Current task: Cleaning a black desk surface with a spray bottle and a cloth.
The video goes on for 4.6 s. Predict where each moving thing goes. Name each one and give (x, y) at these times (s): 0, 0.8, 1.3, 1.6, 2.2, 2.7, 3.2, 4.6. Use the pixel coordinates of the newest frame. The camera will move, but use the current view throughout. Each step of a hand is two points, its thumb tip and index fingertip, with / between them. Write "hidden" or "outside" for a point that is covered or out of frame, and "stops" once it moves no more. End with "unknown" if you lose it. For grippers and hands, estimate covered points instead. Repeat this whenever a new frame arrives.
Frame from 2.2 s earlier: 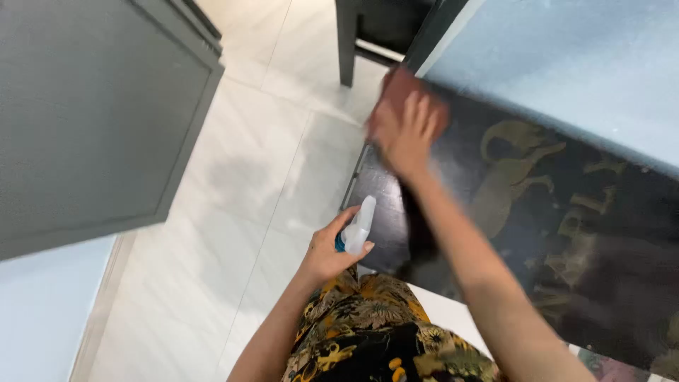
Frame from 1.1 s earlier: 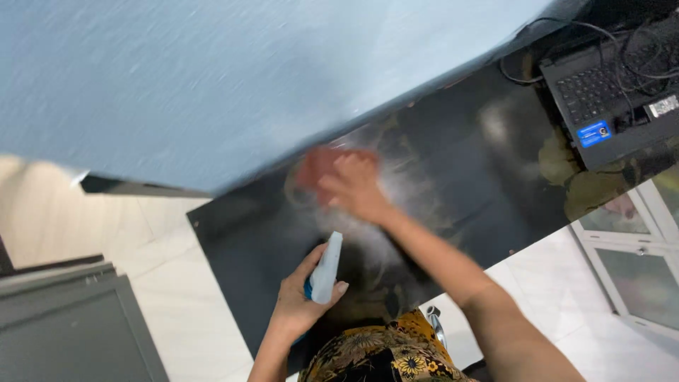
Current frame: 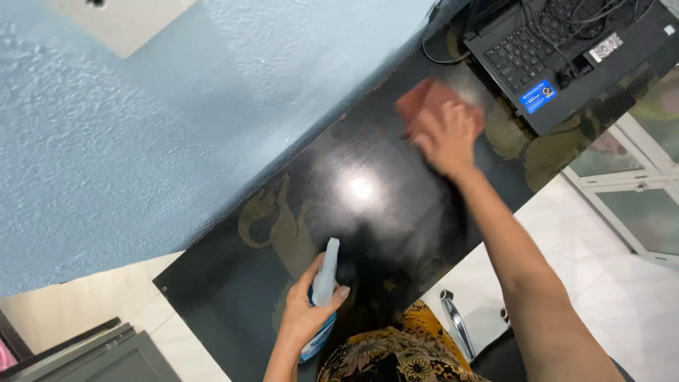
blue spray bottle with white nozzle: (321, 300) (324, 306) (330, 306) (370, 302) (360, 323) (337, 328) (331, 328) (302, 347)
reddish-brown cloth: (438, 111) (429, 163) (360, 245) (475, 180) (377, 278) (449, 129) (402, 170) (265, 212)
left hand: (343, 290)/(324, 254) (350, 298)/(332, 256) (353, 306)/(342, 263) (390, 315)/(383, 268) (383, 335)/(371, 287) (361, 332)/(343, 286) (355, 333)/(334, 289) (325, 340)/(300, 302)
right hand: (416, 139)/(423, 111) (413, 192)/(415, 164) (357, 273)/(348, 248) (452, 203)/(463, 181) (371, 321)/(364, 296) (418, 139)/(446, 119) (394, 201)/(402, 182) (252, 242)/(248, 213)

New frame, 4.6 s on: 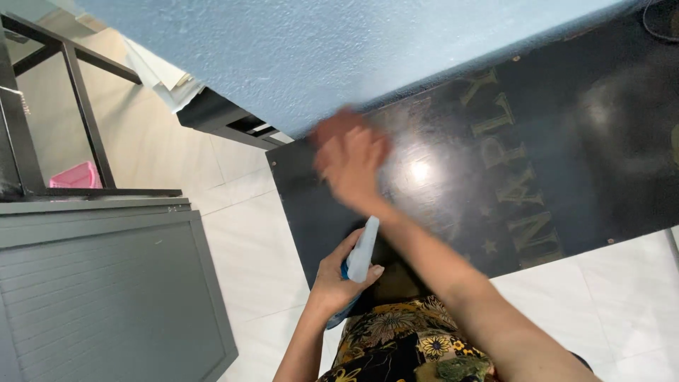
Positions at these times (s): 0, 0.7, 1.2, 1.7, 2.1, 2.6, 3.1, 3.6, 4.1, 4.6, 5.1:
blue spray bottle with white nozzle: (353, 268) (324, 281) (310, 296) (346, 283) (362, 283) (385, 272) (383, 269) (394, 240) (401, 237) (404, 248) (398, 247)
reddish-brown cloth: (350, 143) (539, 112) (289, 160) (561, 121) (339, 241) (600, 163) (375, 223) (558, 75) (619, 199) (448, 216) (510, 159)
left hand: (380, 271)/(363, 230) (349, 285)/(333, 241) (334, 292)/(318, 257) (375, 286)/(358, 244) (391, 288)/(375, 244) (413, 284)/(404, 239) (409, 280)/(399, 237) (420, 252)/(416, 213) (428, 249)/(424, 211) (428, 259)/(431, 219) (424, 256)/(422, 216)
right hand: (327, 167)/(335, 138) (499, 107)/(533, 95) (275, 191)/(268, 170) (524, 123)/(548, 108) (340, 271)/(328, 250) (563, 155)/(595, 146) (372, 247)/(368, 228) (522, 88)/(542, 65) (576, 205)/(606, 192) (435, 237)/(447, 218) (479, 174)/(496, 153)

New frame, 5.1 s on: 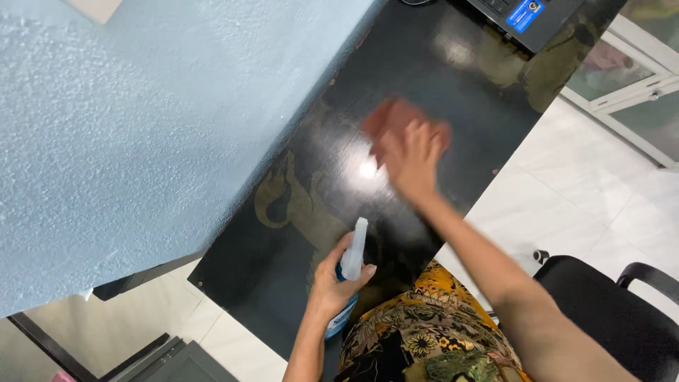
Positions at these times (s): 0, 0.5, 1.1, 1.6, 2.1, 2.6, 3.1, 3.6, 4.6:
blue spray bottle with white nozzle: (347, 276) (381, 252) (340, 290) (344, 286) (351, 288) (350, 285) (361, 262) (349, 270) (346, 269)
reddish-brown cloth: (405, 132) (507, 117) (373, 235) (488, 106) (470, 140) (394, 183) (460, 64) (421, 130) (414, 78)
left hand: (372, 270)/(354, 234) (409, 260)/(396, 228) (361, 283)/(340, 247) (368, 280)/(344, 242) (376, 281)/(361, 245) (373, 280)/(358, 245) (386, 265)/(369, 228) (371, 260)/(355, 229) (370, 262)/(354, 229)
right hand: (390, 158)/(391, 134) (480, 138)/(492, 117) (370, 268)/(357, 245) (455, 120)/(473, 96) (455, 168)/(462, 141) (380, 217)/(379, 187) (428, 84)/(444, 58) (415, 158)/(414, 137) (385, 108)/(398, 76)

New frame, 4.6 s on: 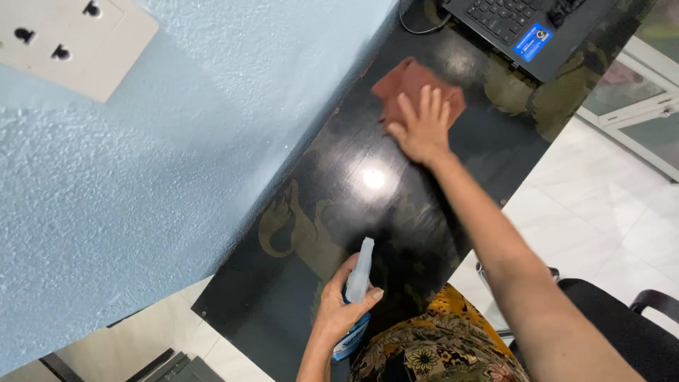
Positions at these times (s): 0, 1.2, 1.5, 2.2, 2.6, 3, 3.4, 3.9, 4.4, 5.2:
blue spray bottle with white nozzle: (354, 298) (354, 305) (354, 302) (353, 305) (355, 305) (357, 311) (359, 306) (358, 308) (372, 326) (389, 322)
reddish-brown cloth: (418, 98) (450, 81) (342, 211) (319, 203) (425, 103) (391, 207) (415, 143) (488, 118) (391, 231) (444, 150)
left hand: (378, 292)/(361, 256) (377, 291)/(359, 256) (377, 289)/(361, 256) (374, 290)/(355, 257) (379, 299)/(360, 261) (381, 298)/(362, 262) (385, 302)/(362, 262) (384, 305)/(359, 265) (399, 334)/(373, 289) (415, 325)/(385, 290)
right hand: (390, 128)/(401, 96) (418, 101)/(433, 73) (344, 237)/(332, 209) (316, 238)/(307, 211) (400, 129)/(412, 101) (392, 233)/(382, 208) (395, 170)/(403, 143) (460, 134)/(474, 111) (392, 257)/(381, 242) (440, 181)/(436, 160)

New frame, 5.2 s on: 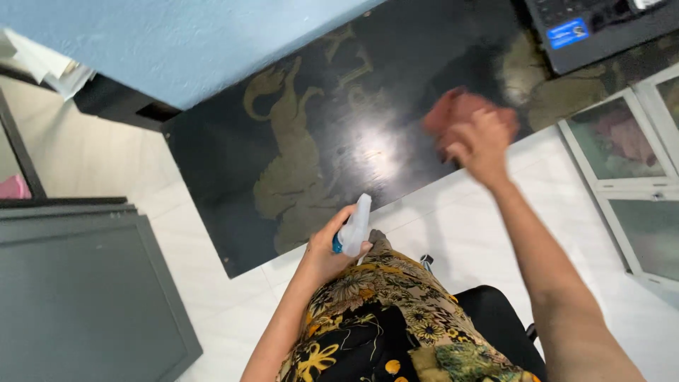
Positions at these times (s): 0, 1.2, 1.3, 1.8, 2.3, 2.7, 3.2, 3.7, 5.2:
blue spray bottle with white nozzle: (349, 236) (321, 256) (320, 257) (328, 254) (329, 257) (319, 259) (329, 259) (325, 250) (319, 258)
reddish-brown cloth: (469, 124) (346, 193) (306, 206) (453, 81) (342, 173) (442, 65) (385, 168) (342, 99) (407, 40)
left hand: (371, 247)/(359, 208) (344, 262)/(326, 224) (343, 264)/(326, 225) (350, 261)/(331, 222) (354, 264)/(338, 225) (347, 258)/(329, 221) (357, 258)/(340, 218) (353, 246)/(335, 210) (347, 250)/(329, 216)
right hand: (449, 151)/(456, 131) (343, 223)/(339, 212) (307, 231)/(299, 217) (427, 99)/(441, 74) (341, 204)/(330, 180) (407, 80)/(424, 52) (379, 200)/(371, 173) (322, 129)/(332, 97) (371, 57)/(392, 27)

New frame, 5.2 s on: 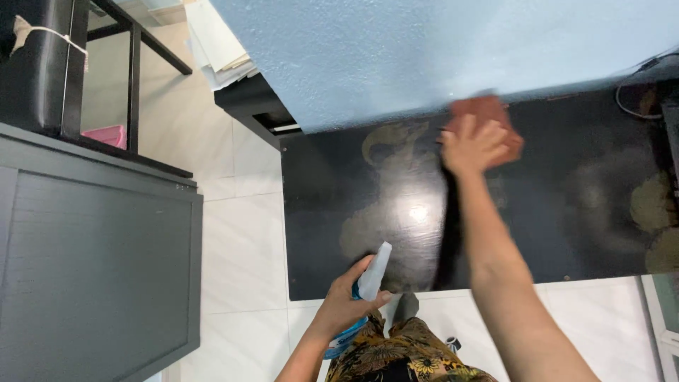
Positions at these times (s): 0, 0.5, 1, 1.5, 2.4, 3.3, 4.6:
blue spray bottle with white nozzle: (359, 296) (351, 302) (357, 249) (375, 209) (370, 207) (360, 244) (358, 247)
reddish-brown cloth: (483, 131) (433, 164) (502, 168) (513, 174) (517, 177) (456, 151) (493, 144)
left hand: (390, 298)/(376, 260) (379, 303)/(367, 264) (386, 257)/(375, 218) (413, 194)/(397, 166) (404, 196)/(391, 164) (386, 237)/(372, 202) (383, 237)/(373, 207)
right hand: (446, 134)/(472, 116) (415, 187)/(420, 171) (469, 174)/(489, 156) (478, 179)/(502, 163) (481, 178)/(505, 164) (422, 158)/(440, 139) (455, 135)/(482, 125)

